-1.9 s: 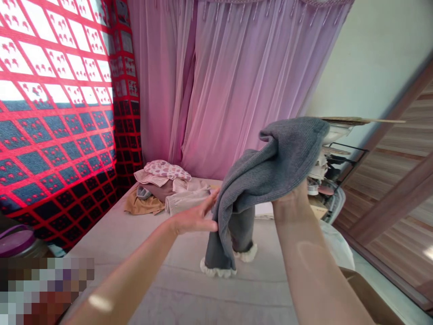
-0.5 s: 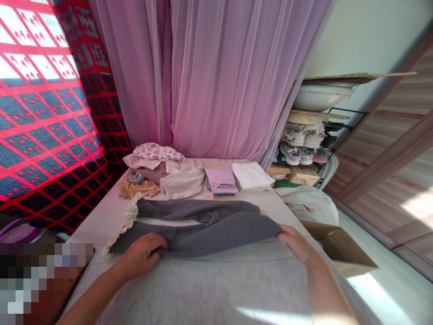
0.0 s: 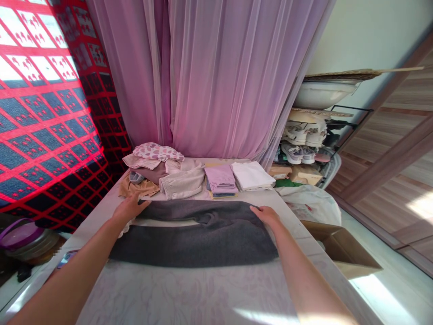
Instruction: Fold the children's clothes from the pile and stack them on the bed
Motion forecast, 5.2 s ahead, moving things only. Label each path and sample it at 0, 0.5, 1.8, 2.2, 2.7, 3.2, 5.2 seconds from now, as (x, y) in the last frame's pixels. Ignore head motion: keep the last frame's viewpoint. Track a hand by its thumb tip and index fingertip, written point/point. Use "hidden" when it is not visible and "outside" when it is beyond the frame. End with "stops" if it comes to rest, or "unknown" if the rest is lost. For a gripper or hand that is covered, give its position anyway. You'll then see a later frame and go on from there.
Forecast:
gray pants with lace cuffs: (203, 231) (205, 231) (208, 233) (215, 228) (211, 232) (211, 234) (207, 236)
pale pinkish-beige garment: (183, 179) (183, 179) (183, 179) (183, 179) (183, 179) (183, 179) (179, 163)
right hand: (251, 207)/(258, 212) (254, 207)/(257, 200) (259, 233)/(264, 224) (258, 226)/(261, 228) (252, 215)/(258, 224) (252, 211)/(255, 211) (229, 213)/(234, 203)

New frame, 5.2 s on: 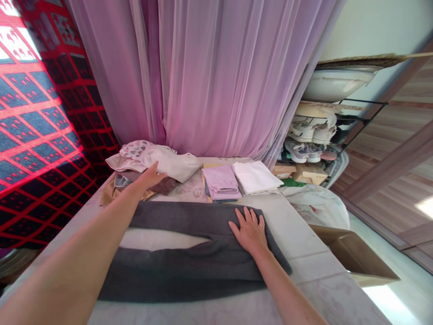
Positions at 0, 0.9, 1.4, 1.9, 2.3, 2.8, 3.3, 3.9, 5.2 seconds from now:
left hand: (168, 177)/(160, 167) (135, 298)/(141, 276) (125, 310)/(126, 309) outside/(142, 322) outside outside/(178, 308) (168, 315)/(174, 279) (143, 290)/(143, 286) (67, 317)/(68, 316)
right hand: (231, 222)/(237, 210) (257, 281)/(251, 276) (266, 288)/(262, 291) (287, 264)/(288, 252) (284, 254)/(285, 243) (267, 268)/(260, 250) (241, 269)/(239, 248) (215, 261)/(213, 242) (218, 262)/(217, 241)

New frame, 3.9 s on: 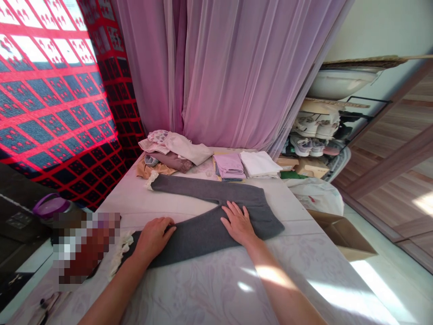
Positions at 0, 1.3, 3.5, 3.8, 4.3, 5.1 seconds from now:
gray pants with lace cuffs: (213, 213) (213, 218) (211, 180) (212, 196) (212, 207) (212, 210)
left hand: (173, 227)/(172, 227) (130, 233)/(128, 235) unknown
right hand: (223, 217)/(221, 207) (225, 219)/(224, 207) (263, 179)/(259, 178) (279, 208)/(269, 204) (281, 226)/(269, 220) (266, 213)/(257, 213)

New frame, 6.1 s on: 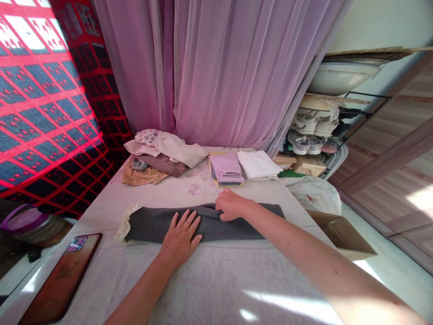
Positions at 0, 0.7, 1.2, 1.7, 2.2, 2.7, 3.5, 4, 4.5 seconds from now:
gray pants with lace cuffs: (208, 224) (210, 223) (212, 223) (212, 223) (212, 223) (212, 223) (212, 223) (217, 223) (215, 226)
phone in a red case: (66, 275) (66, 275) (66, 275) (66, 268) (61, 260) (69, 256) (77, 260) stops
left hand: (200, 235)/(201, 218) (201, 235)/(201, 219) (110, 238)/(103, 228) (94, 254)/(72, 251) (66, 242)/(83, 239) (76, 236)/(90, 237) (125, 243)/(125, 237) (115, 237)/(125, 230) (130, 229)/(130, 218)
right hand: (223, 217)/(223, 216) (217, 199)/(217, 196) (220, 200)/(222, 202) (221, 200)/(223, 202) (221, 200)/(223, 202) (222, 200)/(223, 202) (219, 200)/(218, 197) (189, 239)/(185, 228) (183, 237)/(179, 234)

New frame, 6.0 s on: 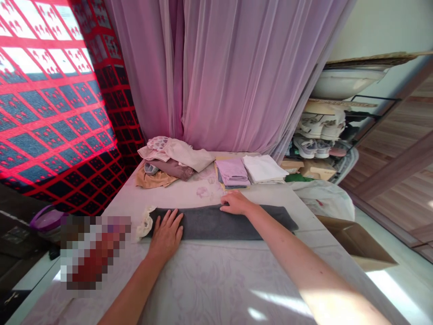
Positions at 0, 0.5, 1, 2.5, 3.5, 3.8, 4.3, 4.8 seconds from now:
gray pants with lace cuffs: (216, 223) (215, 221) (217, 218) (219, 215) (225, 218) stops
left hand: (179, 227)/(183, 216) (179, 227)/(183, 215) (181, 226)/(181, 214) (188, 237)/(187, 220) (160, 222)/(153, 223) (157, 219)/(150, 219) (159, 221)/(146, 211) (203, 225)/(200, 210)
right hand: (221, 208)/(222, 209) (220, 205)/(223, 201) (291, 215)/(291, 215) (281, 210)/(287, 204) (292, 214)/(292, 220) (293, 218)/(294, 221) (294, 221)/(301, 217) (253, 216)/(253, 205)

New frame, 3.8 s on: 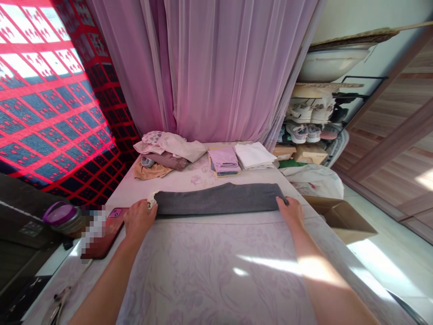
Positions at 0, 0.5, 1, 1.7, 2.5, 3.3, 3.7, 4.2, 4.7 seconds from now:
left hand: (154, 204)/(148, 205) (155, 206)/(144, 198) (196, 208)/(193, 196) (196, 211)/(194, 198) (196, 212)/(195, 199) (196, 212)/(194, 198) (198, 212)/(195, 199) (185, 203)/(187, 197) (158, 204)/(157, 201)
right hand: (278, 197)/(279, 200) (279, 200)/(286, 196) (242, 198)/(242, 189) (224, 187)/(220, 182) (222, 189)/(223, 188) (209, 194)/(209, 192) (201, 191)/(203, 192) (193, 195)/(194, 193) (193, 196)/(193, 195)

